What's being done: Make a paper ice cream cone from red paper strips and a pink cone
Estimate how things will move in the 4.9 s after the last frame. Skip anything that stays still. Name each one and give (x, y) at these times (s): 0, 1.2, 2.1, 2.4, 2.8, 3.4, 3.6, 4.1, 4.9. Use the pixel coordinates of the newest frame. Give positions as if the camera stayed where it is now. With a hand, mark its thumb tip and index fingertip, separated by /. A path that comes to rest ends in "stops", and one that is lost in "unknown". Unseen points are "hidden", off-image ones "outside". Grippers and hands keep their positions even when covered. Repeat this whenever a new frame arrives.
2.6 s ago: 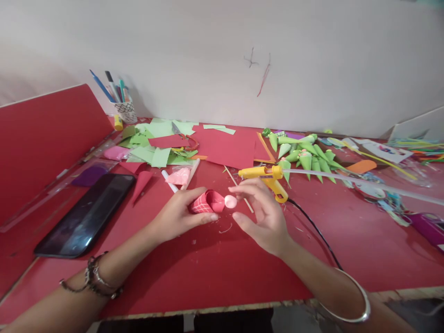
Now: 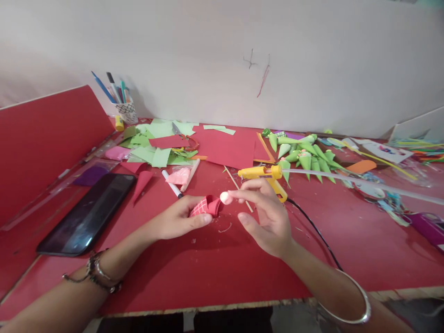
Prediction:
red checked paper cone with pink ball: (205, 207) (204, 206) (205, 205) (205, 205) (203, 203) (205, 204) (207, 212) (210, 214) (211, 215)
left hand: (213, 217)/(206, 221) (213, 217)/(212, 216) (214, 216)/(216, 214) (214, 215)/(212, 216) (214, 213)/(206, 217) (214, 215)/(213, 213) (217, 226)/(212, 219) (219, 230)/(215, 220) (220, 229)/(213, 221)
right hand: (240, 212)/(229, 194) (241, 213)/(231, 195) (241, 215)/(229, 198) (243, 209)/(242, 194) (238, 210)/(248, 216) (237, 206)/(236, 194) (229, 220)/(225, 203) (228, 225)/(223, 213) (228, 223)/(223, 217)

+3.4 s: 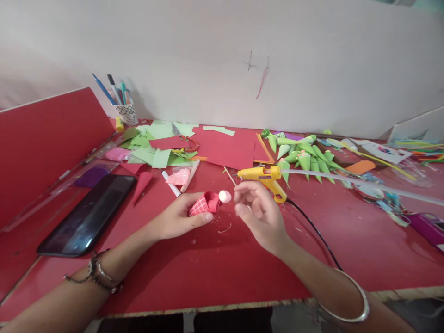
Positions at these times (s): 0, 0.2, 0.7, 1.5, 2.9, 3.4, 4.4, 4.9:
red checked paper cone with pink ball: (205, 204) (207, 213) (210, 215) (210, 216) (212, 206) (212, 208) (211, 204) (209, 205)
left hand: (214, 215)/(213, 213) (216, 227)/(211, 219) (219, 230)/(215, 221) (219, 230)/(213, 222) (217, 215)/(213, 213) (215, 216)/(214, 212) (217, 213)/(212, 212) (206, 208)/(206, 206)
right hand: (236, 206)/(235, 194) (228, 220)/(224, 203) (228, 225)/(222, 213) (227, 224)/(222, 217) (227, 214)/(225, 207) (229, 214)/(225, 211) (233, 218)/(225, 200) (227, 221)/(228, 201)

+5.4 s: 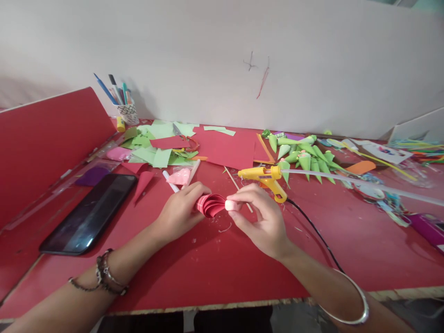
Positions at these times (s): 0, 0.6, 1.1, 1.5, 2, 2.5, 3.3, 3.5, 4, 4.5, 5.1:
red checked paper cone with pink ball: (211, 204) (210, 207) (211, 208) (207, 221) (210, 222) (212, 206) (217, 219) (218, 221) (218, 213) (220, 216) (220, 218)
left hand: (208, 206)/(209, 202) (211, 212)/(210, 208) (213, 216)/(211, 214) (211, 237)/(203, 236) (215, 240)/(213, 232) (216, 215)/(213, 210) (217, 226)/(210, 233) (214, 225)/(209, 235) (216, 220)/(220, 216) (216, 223)/(221, 223) (214, 218)/(210, 230)
right hand: (232, 210)/(228, 203) (229, 216)/(227, 202) (228, 219)/(226, 198) (225, 238)/(219, 219) (225, 236)/(221, 226) (229, 223)/(226, 207) (228, 235)/(219, 216) (227, 229)/(220, 214) (231, 223)/(226, 204) stops

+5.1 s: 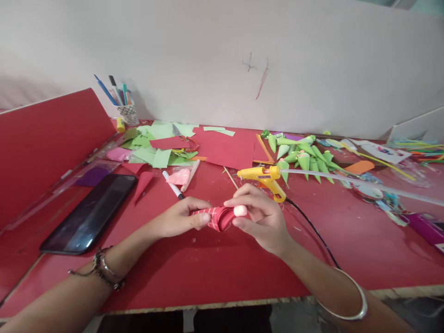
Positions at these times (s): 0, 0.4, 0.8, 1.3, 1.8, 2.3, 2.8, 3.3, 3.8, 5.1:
red checked paper cone with pink ball: (219, 217) (218, 215) (219, 214) (219, 205) (219, 205) (217, 193) (218, 198) (218, 200) (212, 190) (206, 212)
left hand: (213, 218)/(210, 230) (212, 216)/(209, 226) (214, 218)/(218, 210) (211, 204)/(209, 216) (208, 200)/(207, 216) (210, 202)/(208, 216) (209, 197)/(200, 223) (220, 224)/(221, 230) (217, 209)/(211, 212) (186, 181)/(178, 167)
right hand: (232, 221)/(226, 204) (232, 217)/(227, 193) (235, 210)/(229, 201) (237, 206)/(231, 193) (235, 204)/(230, 190) (235, 201)/(233, 185) (222, 212)/(219, 202) (221, 210)/(214, 207) (222, 209)/(215, 208) (226, 205)/(220, 209)

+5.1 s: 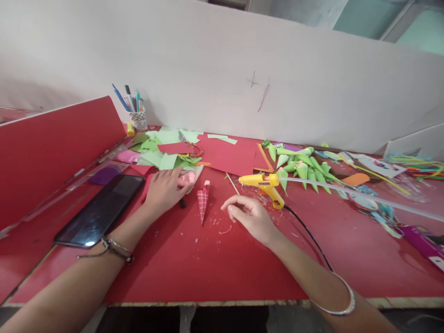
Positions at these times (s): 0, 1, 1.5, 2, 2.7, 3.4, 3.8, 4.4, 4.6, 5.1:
clear bag of pink clay: (187, 179) (200, 172) (212, 190) (214, 194) (216, 205) (218, 206) (213, 190) (185, 170) stops
small piece of pink clay: hidden hidden hidden hidden hidden hidden (235, 195) (231, 198) (222, 204) (221, 208)
left hand: (191, 183)/(184, 170) (185, 180)/(196, 171) (192, 190)/(203, 194) (191, 195)/(206, 201) (199, 201)/(213, 210) (200, 202)/(215, 210) (191, 191)/(203, 194) (181, 178)/(186, 171) (191, 179)/(197, 177) (225, 210)/(223, 211)
right hand: (229, 207)/(223, 211) (229, 207)/(223, 207) (233, 199)/(228, 193) (231, 200)/(223, 198) (224, 216)/(218, 201) (225, 208)/(221, 207) (239, 196)/(237, 197) (235, 199)/(232, 202) (228, 206)/(223, 204) (225, 214)/(219, 208)

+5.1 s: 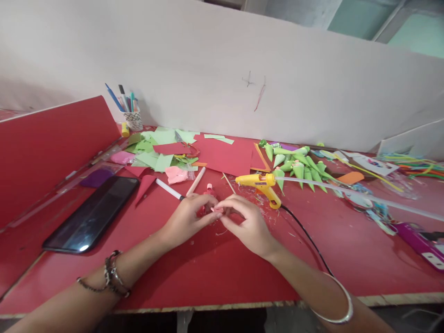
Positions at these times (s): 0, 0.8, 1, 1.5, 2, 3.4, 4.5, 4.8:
red checked paper cone with pink ball: (209, 193) (209, 193) (209, 193) (209, 193) (209, 193) (208, 186) (223, 200) (222, 199)
small piece of pink clay: (217, 210) (217, 213) (218, 211) (227, 210) (219, 205) (226, 204) (236, 198) (234, 200)
left hand: (221, 212)/(220, 212) (221, 213)/(216, 225) (216, 205)/(214, 217) (197, 188)/(203, 181) (198, 188)/(206, 181) (207, 197)/(204, 206) (219, 219)/(226, 207) unknown
right hand: (222, 215)/(215, 210) (222, 216)/(216, 214) (226, 212)/(222, 212) (225, 211)/(224, 209) (224, 210)/(219, 205) (226, 207)/(226, 204) (238, 202)/(235, 196) (236, 204)/(232, 196)

